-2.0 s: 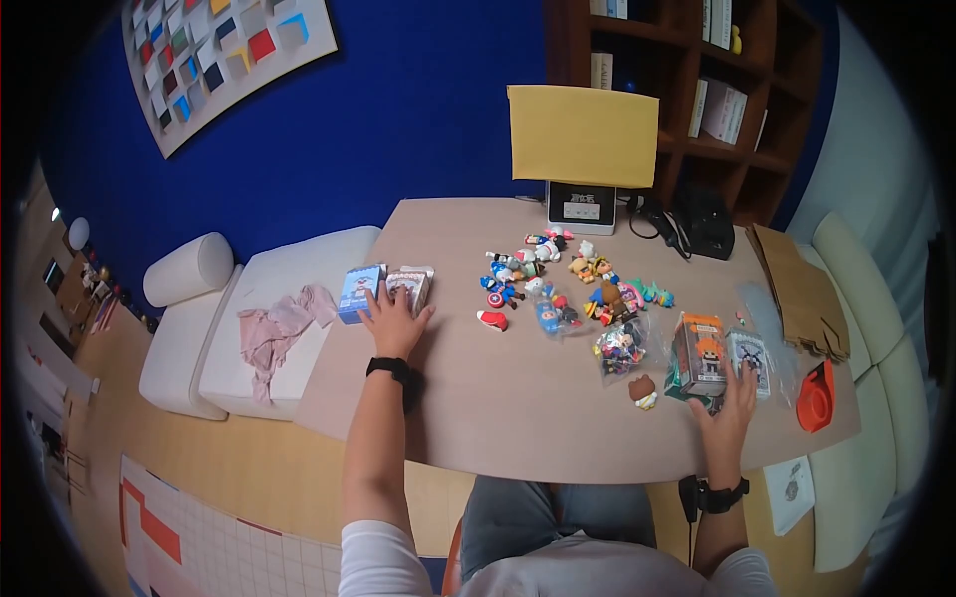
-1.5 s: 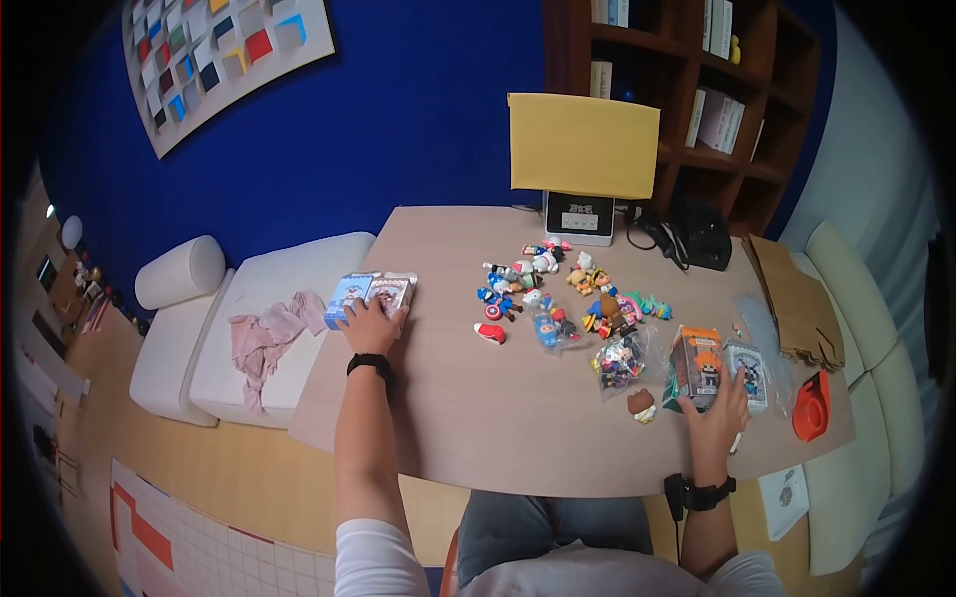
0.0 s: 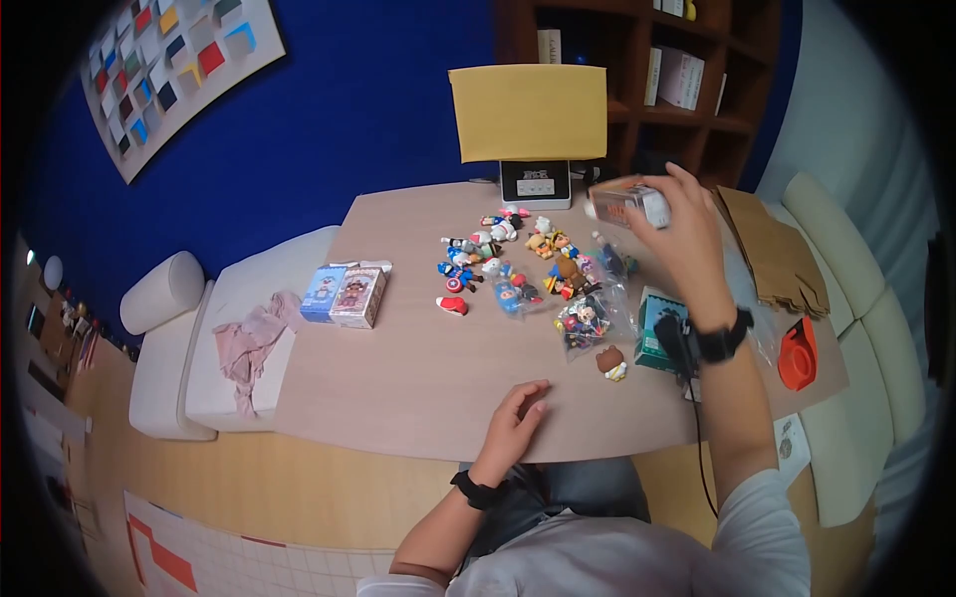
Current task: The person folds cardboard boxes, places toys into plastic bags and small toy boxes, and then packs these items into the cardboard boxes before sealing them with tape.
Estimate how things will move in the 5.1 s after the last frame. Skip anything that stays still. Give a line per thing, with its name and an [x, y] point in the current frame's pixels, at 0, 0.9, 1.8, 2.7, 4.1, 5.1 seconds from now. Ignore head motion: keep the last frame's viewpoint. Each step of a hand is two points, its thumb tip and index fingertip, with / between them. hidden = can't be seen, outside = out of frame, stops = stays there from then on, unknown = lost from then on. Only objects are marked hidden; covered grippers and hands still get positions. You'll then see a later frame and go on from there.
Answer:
orange toy box: [627, 206] [391, 301] stops
white and purple toy box: [720, 324] [720, 324] [592, 266] [584, 240] [319, 283] [319, 283]
orange toy box: hidden hidden hidden hidden [709, 345] [552, 251]
left hand: [543, 404]/[544, 382] [388, 322]/[357, 315] [524, 400]/[523, 381] [539, 391]/[533, 359] [282, 295]/[275, 294] [543, 232]/[521, 196]
right hand: [634, 216]/[650, 184] [665, 357]/[696, 322] [608, 271]/[608, 251] [594, 278]/[603, 233] [692, 371]/[726, 343] [582, 318]/[611, 247]

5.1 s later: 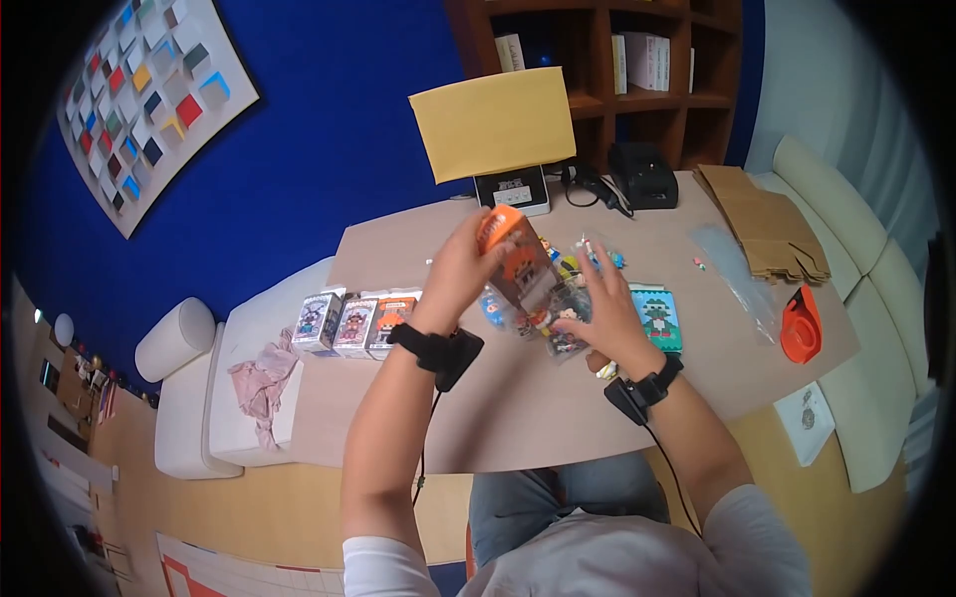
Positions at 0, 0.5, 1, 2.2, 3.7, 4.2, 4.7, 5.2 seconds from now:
orange toy box: [521, 263] [355, 287] [348, 313] stops
green toy box: [654, 318] [654, 318] [653, 312] [563, 314] [383, 302] stops
clear plastic bag: [575, 329] [575, 329] [575, 329] [575, 329] [575, 329] [575, 329] [575, 329] [560, 377]
left hand: [507, 246]/[483, 214] [347, 312]/[349, 284] [365, 367]/[357, 335] [525, 417]/[521, 385] [410, 320]/[356, 324] [486, 399]/[456, 369] [520, 429]/[515, 408] [510, 427]/[509, 411]
right hand: [560, 323]/[579, 250] [661, 346]/[691, 307] [658, 349]/[685, 309] [565, 373]/[608, 322] [600, 397]/[611, 359] [599, 387]/[605, 349] [635, 329]/[636, 316] [555, 376]/[554, 377]

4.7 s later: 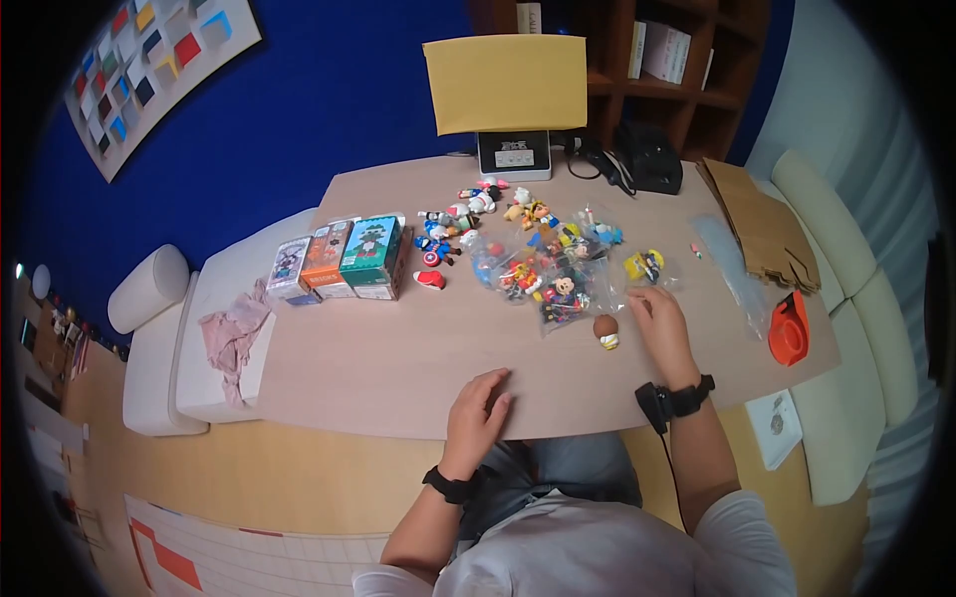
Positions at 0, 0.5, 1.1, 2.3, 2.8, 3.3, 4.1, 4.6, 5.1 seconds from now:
clear plastic bag: [575, 297] [557, 344] [570, 414] [535, 391] [459, 281] [452, 251] [451, 232] [430, 186] [416, 168]
Mickey Mouse toy figure: [563, 294] hidden hidden [521, 390] [439, 269] [438, 248] [439, 232] [424, 202] [452, 224]
left hand: [508, 396]/[504, 373] [497, 393]/[498, 377] [553, 428]/[557, 403] [497, 384]/[518, 378] [421, 254]/[427, 262] [435, 209]/[435, 211] [435, 202]/[433, 201] [400, 158]/[406, 161] [388, 146]/[386, 149]
right hand: [634, 304]/[636, 292] [555, 341]/[552, 343] [576, 400]/[569, 406] [576, 387]/[577, 401] [602, 381]/[599, 388] [595, 395]/[600, 397] stops

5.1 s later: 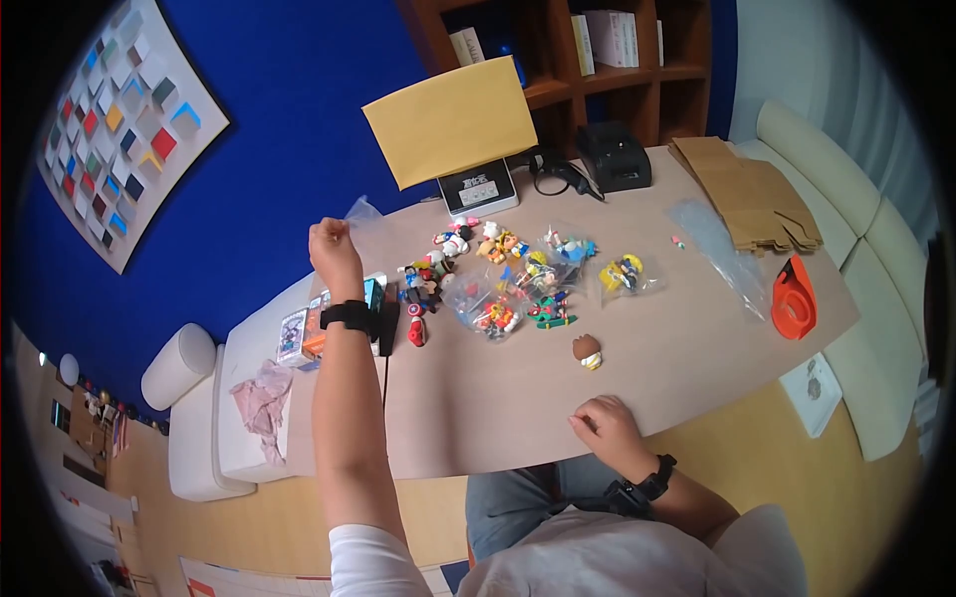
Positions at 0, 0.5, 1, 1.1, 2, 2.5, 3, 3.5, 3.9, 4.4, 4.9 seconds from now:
clear plastic bag: [373, 236] [485, 315] [587, 391] [638, 350] [730, 278] [730, 285] stops
clear plastic bag: [496, 316] [496, 316] [496, 316] [496, 316] [496, 316] [473, 319] [520, 443] [528, 440] [527, 443] [504, 416] [488, 335]
red and yellow toy figure: [496, 316] [496, 316] [496, 316] [496, 316] [496, 316] [484, 320] [518, 453] [520, 439] [522, 428] [524, 416] [521, 326]
left hand: [342, 223]/[341, 226] [410, 335]/[402, 347] [529, 433]/[523, 437] [529, 433]/[524, 437] [473, 371]/[464, 358] [455, 307]/[466, 307] [512, 422]/[513, 423] [524, 437]/[522, 451] [507, 437]/[507, 456] [448, 422]/[457, 439] [445, 356]/[453, 361]
right hand: [573, 419]/[582, 420] [554, 428]/[561, 400] [600, 389]/[586, 397] [649, 349]/[639, 357] [710, 309]/[716, 276] [715, 383]/[710, 370] [526, 448]/[539, 436] [518, 433]/[522, 441] [528, 433]/[533, 445] [538, 405]/[524, 411] [508, 299]/[512, 306]

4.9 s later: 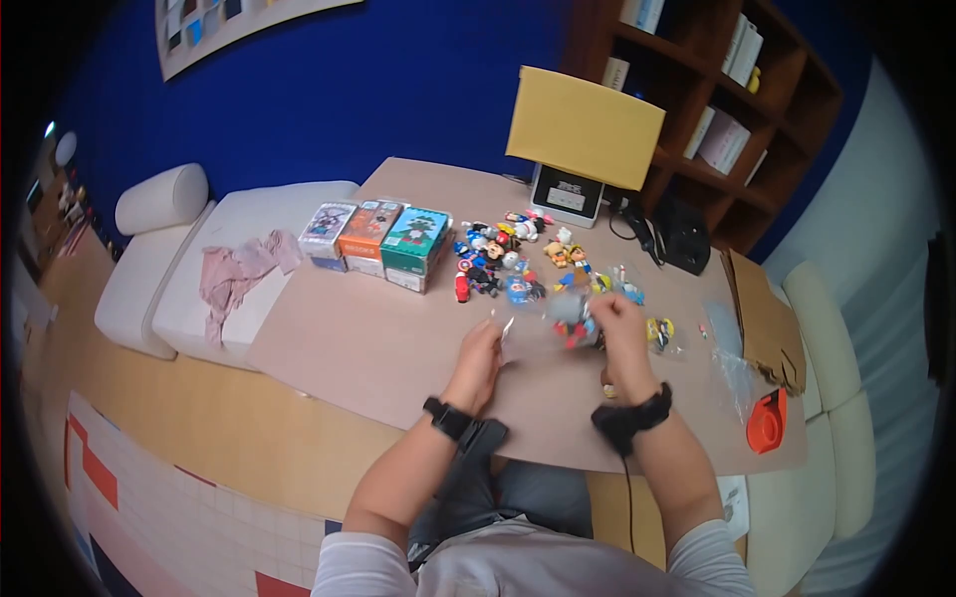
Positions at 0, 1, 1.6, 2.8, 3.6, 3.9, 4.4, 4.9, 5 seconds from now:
clear plastic bag: [550, 324] [654, 224] [735, 382] stops
red and yellow toy figure: [569, 331] [558, 282] stops
clear plastic bag: [523, 287] [522, 290] [529, 293] [572, 404] [576, 425] [570, 435] [552, 427] [536, 387] [539, 380]
blue toy figure: [517, 290] hidden [518, 294] [562, 416] [556, 437] [551, 451] [537, 440] [543, 402] [551, 394]
red and black toy figure: hidden hidden hidden hidden hidden hidden [550, 412] [541, 376] [547, 370]
left hand: [500, 323]/[506, 332] [511, 301]/[505, 286] [522, 307]/[517, 283] [575, 403]/[574, 408] [583, 406]/[579, 409] [580, 419]/[563, 438] [528, 394]/[522, 399] [505, 364]/[533, 367] [504, 352]/[536, 354]
right hand: [591, 303]/[589, 310] [698, 213]/[699, 222] [749, 430]/[744, 430] [575, 383]/[575, 393] [587, 395]/[586, 408] [574, 400]/[572, 416] [587, 402]/[585, 415] [596, 383]/[588, 378] [587, 374]/[577, 371]

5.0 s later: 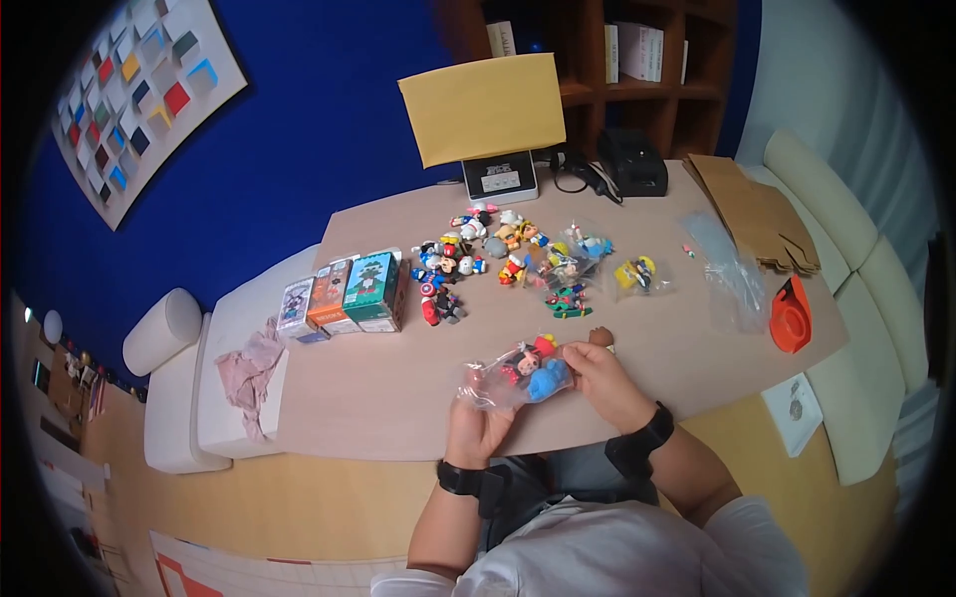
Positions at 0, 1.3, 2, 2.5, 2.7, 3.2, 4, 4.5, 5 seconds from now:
clear plastic bag: [517, 376] [524, 219] [741, 301] [739, 290] stops
blue toy figure: [547, 379] [519, 267] stops
red and black toy figure: [527, 361] [492, 274] stops
clear bag with yellow toy: [562, 261] [562, 261] [562, 261] [562, 261] [562, 261] [571, 257] [531, 420] [562, 399] [548, 428]
left hand: [468, 366]/[501, 354] [464, 317]/[470, 315] [463, 320]/[471, 314] [477, 316]/[480, 312] [542, 304]/[534, 292] [570, 279]/[559, 243] [519, 445]/[515, 403] [529, 427]/[520, 397] [553, 415]/[547, 428]
right hand: [562, 353]/[553, 353] [546, 180]/[551, 178] [777, 324]/[792, 319] [708, 319]/[722, 293] [706, 309]/[721, 283] [733, 338]/[743, 300] [548, 415]/[556, 412] [561, 390]/[561, 402] [537, 401]/[542, 421]

